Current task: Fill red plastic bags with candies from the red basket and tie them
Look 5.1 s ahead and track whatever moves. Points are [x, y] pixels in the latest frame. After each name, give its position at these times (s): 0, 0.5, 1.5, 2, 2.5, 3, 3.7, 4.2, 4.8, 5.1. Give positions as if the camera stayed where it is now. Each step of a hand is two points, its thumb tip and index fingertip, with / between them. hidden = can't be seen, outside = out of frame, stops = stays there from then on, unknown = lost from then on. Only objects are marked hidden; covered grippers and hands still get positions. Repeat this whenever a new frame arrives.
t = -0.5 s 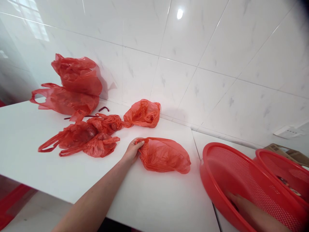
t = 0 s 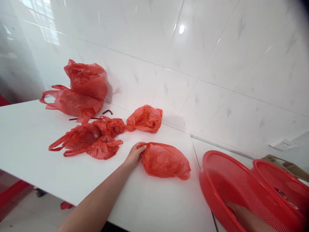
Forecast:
handful of wrapped candies: hidden [189, 164] [160, 162] stops
left hand: [147, 146]/[147, 145] [148, 147]/[148, 146] [150, 147]/[151, 145] [150, 147]/[150, 145] [150, 147]/[150, 146] [149, 147]/[150, 145] [149, 146]/[149, 145] [146, 145]/[145, 141] [156, 164]/[159, 157] [155, 166]/[160, 153]

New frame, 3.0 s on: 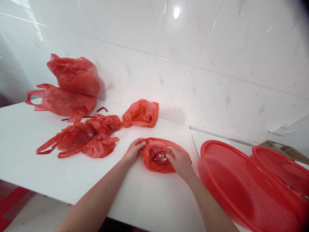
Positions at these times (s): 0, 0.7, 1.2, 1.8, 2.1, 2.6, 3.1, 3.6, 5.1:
red plastic bag: [163, 155] [163, 155] [163, 155] [165, 157] [165, 157] [165, 157] [162, 156] [162, 158] [173, 156]
left hand: [146, 143]/[147, 141] [146, 142]/[146, 140] [143, 141]/[142, 137] [154, 159]/[157, 152] [153, 161]/[158, 147] [150, 150]/[158, 143] [147, 149]/[139, 135] [144, 149]/[143, 140] [171, 157]/[169, 145]
right hand: [169, 155]/[167, 150] [179, 155]/[178, 148] [181, 154]/[183, 153] [180, 154]/[181, 153] [181, 154]/[180, 153] [181, 155]/[182, 153] [179, 155]/[182, 154] [179, 155]/[182, 154] [179, 151]/[177, 144]

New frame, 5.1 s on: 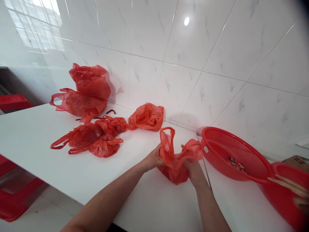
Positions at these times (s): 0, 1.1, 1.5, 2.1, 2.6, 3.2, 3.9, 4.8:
red plastic bag: [176, 162] [167, 168] [165, 168] [167, 171] [164, 171] [164, 172] [165, 174] [165, 175]
left hand: [172, 163]/[172, 150] [161, 152]/[162, 150] [163, 156]/[163, 154] [171, 168]/[169, 148] [163, 153]/[165, 159] [164, 155]/[168, 151] [166, 164]/[166, 159] [167, 159]/[167, 161]
right hand: [182, 158]/[181, 150] [176, 157]/[172, 151] [162, 163]/[163, 154] [166, 157]/[166, 162] [168, 161]/[166, 155] [168, 162]/[169, 159] [168, 164]/[170, 155] [171, 162]/[168, 157]

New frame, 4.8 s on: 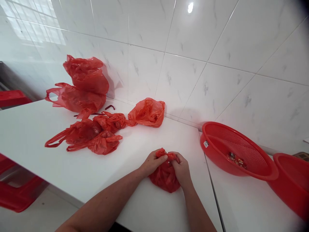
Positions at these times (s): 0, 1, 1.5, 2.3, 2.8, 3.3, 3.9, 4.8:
red plastic bag: [165, 173] [166, 173] [166, 173] [166, 173] [166, 173] [168, 171] [172, 163] [172, 164]
right hand: [172, 159]/[169, 154] [175, 156]/[173, 154] [175, 157]/[173, 153] [175, 156]/[173, 154] [174, 156]/[173, 154] [179, 155]/[181, 151] [195, 156]/[197, 154] [199, 154]/[199, 155]

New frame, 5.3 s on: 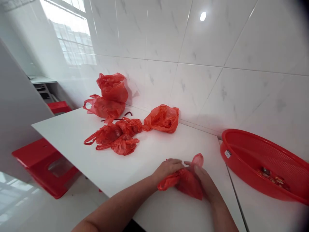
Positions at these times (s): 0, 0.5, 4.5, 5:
red plastic bag: [186, 181] [126, 126] [119, 135] [119, 135]
red plastic bag: hidden hidden [207, 163] [225, 165]
bundle of red plastic bags: [163, 119] [163, 119] [194, 139] [187, 149]
left hand: [184, 181]/[186, 169] [128, 129]/[120, 120] [196, 165]/[205, 165] [185, 165]/[189, 149]
right hand: [196, 163]/[187, 161] [193, 163]/[189, 160] [203, 160]/[205, 152] [237, 167]/[236, 160]

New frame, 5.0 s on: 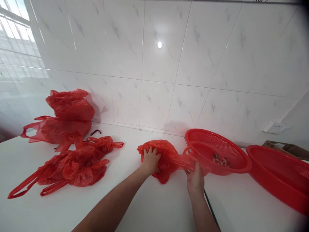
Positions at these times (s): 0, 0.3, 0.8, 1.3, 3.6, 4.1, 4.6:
red plastic bag: [189, 163] [194, 163] [195, 163] [183, 164] [171, 172] [166, 177] [166, 180]
bundle of red plastic bags: [158, 158] [158, 151] [130, 133] [129, 130] stops
left hand: [160, 174]/[162, 157] [155, 160]/[157, 152] [131, 140]/[130, 132] [164, 164]/[166, 147] [153, 157]/[150, 159] [159, 180]/[159, 181] [153, 181]/[159, 179]
right hand: [196, 161]/[195, 156] [205, 162]/[203, 156] [214, 166]/[211, 161] [193, 167]/[194, 159] unknown

